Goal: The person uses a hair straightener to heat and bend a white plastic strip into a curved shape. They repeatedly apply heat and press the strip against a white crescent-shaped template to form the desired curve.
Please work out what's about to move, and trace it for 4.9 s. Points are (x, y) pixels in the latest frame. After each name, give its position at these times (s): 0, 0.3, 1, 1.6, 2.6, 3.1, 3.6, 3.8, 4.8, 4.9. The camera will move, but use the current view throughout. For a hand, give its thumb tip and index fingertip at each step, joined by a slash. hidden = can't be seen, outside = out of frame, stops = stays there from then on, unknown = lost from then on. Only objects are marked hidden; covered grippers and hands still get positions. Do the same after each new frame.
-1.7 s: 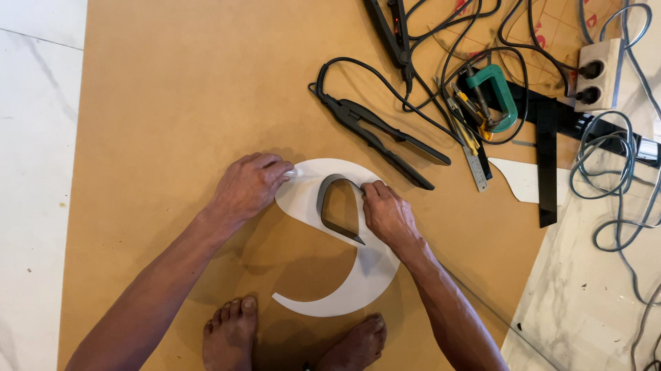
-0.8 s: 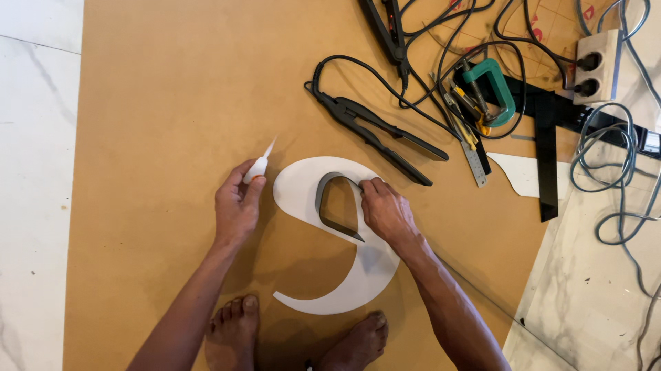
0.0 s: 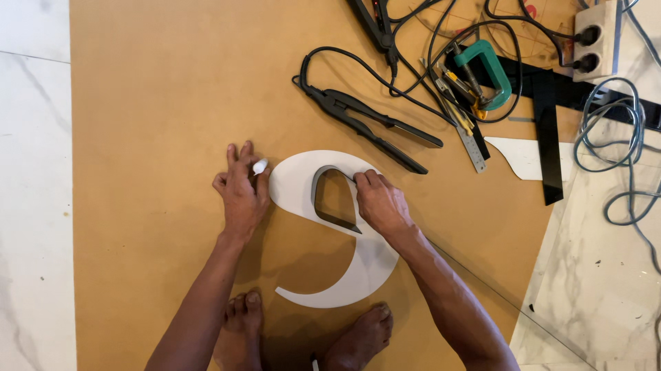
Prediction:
left hand: (268, 168)/(258, 161) (265, 187)/(250, 166) (336, 172)/(340, 169) (337, 172)/(347, 169) (308, 220)/(310, 186) (320, 217)/(310, 185) (322, 164)/(307, 148) (330, 170)/(314, 151) (333, 168)/(308, 146) (334, 167)/(309, 145)

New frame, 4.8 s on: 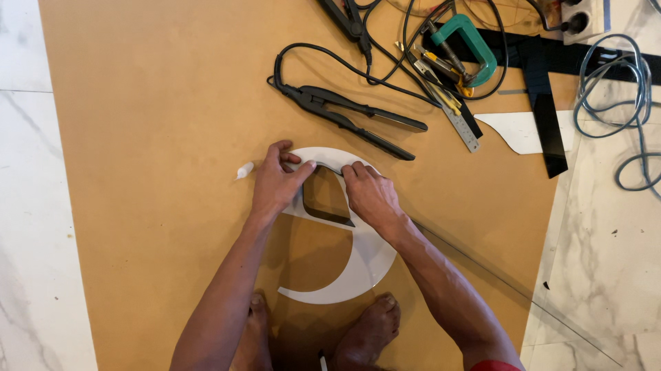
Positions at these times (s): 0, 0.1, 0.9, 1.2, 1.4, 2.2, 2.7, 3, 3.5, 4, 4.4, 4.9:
left hand: (316, 165)/(291, 145) (317, 163)/(291, 145) (322, 165)/(291, 141) (322, 166)/(292, 140) (322, 165)/(290, 140) (319, 160)/(322, 159) (300, 163)/(305, 148) (297, 173)/(296, 158) (318, 161)/(321, 145) (318, 162)/(310, 136) (316, 161)/(316, 160) (316, 160)/(318, 161)

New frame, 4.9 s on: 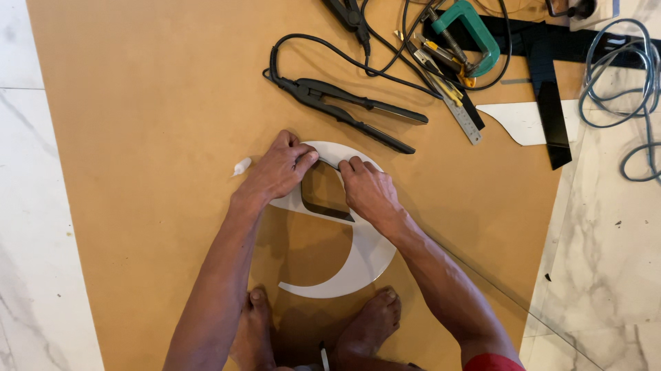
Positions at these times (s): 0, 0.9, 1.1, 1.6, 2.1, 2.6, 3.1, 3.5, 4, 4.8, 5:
left hand: (314, 156)/(317, 157) (314, 157)/(316, 156) (314, 155)/(313, 139) (314, 156)/(295, 120) (315, 157)/(290, 117) (315, 159)/(287, 116) (314, 158)/(286, 116) (311, 162)/(283, 118) stops

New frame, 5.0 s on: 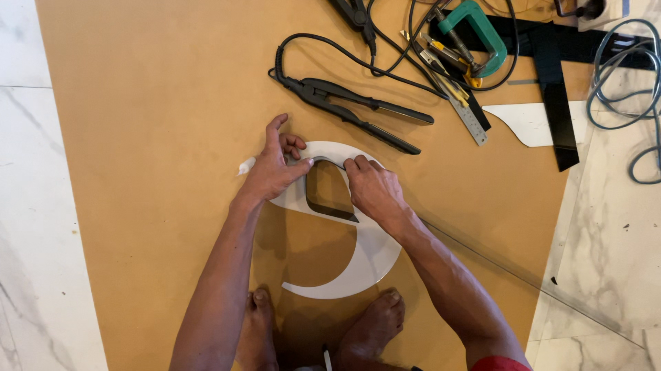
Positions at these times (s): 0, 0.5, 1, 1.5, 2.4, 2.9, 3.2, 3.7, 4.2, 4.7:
small white glue bottle: (247, 166) (247, 166) (247, 166) (247, 166) (249, 170) (275, 144) (277, 129) (278, 126) (284, 124) (286, 123)
left hand: (310, 163)/(286, 118) (310, 165)/(286, 119) (310, 166)/(288, 121) (308, 179)/(297, 160) (259, 177)/(232, 159) (268, 148)/(267, 138) (261, 129)/(269, 124) (268, 123)/(274, 122) (277, 122)/(284, 123) (285, 126)/(287, 124)

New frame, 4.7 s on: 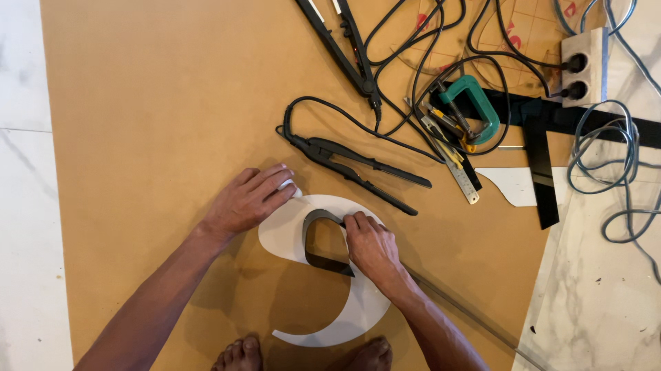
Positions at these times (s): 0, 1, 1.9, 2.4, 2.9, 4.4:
small white glue bottle: (291, 189) (247, 194) (239, 226) stops
left hand: (289, 191)/(292, 188) (247, 201)/(245, 194) (251, 236)/(224, 221) (307, 231)/(293, 223) (315, 227)/(294, 217) (320, 225)/(295, 215)

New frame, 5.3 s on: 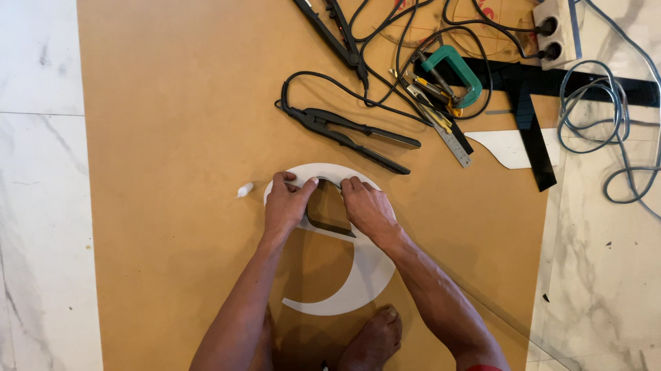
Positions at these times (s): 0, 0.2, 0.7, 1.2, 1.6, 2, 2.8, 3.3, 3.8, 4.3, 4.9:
black hair straightener: (345, 131) (345, 131) (345, 131) (345, 131) (345, 131) (345, 131) (345, 131) (345, 131) (345, 131) (345, 127) (380, 226)
left hand: (316, 180)/(294, 179) (315, 180)/(295, 179) (316, 182)/(295, 180) (316, 182)/(295, 179) (314, 181)/(294, 179) (313, 182)/(293, 179) (313, 190)/(293, 186) (318, 235)/(301, 202) (324, 232)/(295, 196) stops
right hand: (349, 194)/(349, 194) (347, 195)/(349, 194) (343, 193)/(346, 193) (339, 193)/(343, 190) (340, 195)/(342, 191) (340, 195)/(341, 189) (340, 194)/(345, 189) (341, 196)/(346, 190) (346, 209)/(353, 189) (334, 143)/(338, 111) (347, 234)/(384, 206)

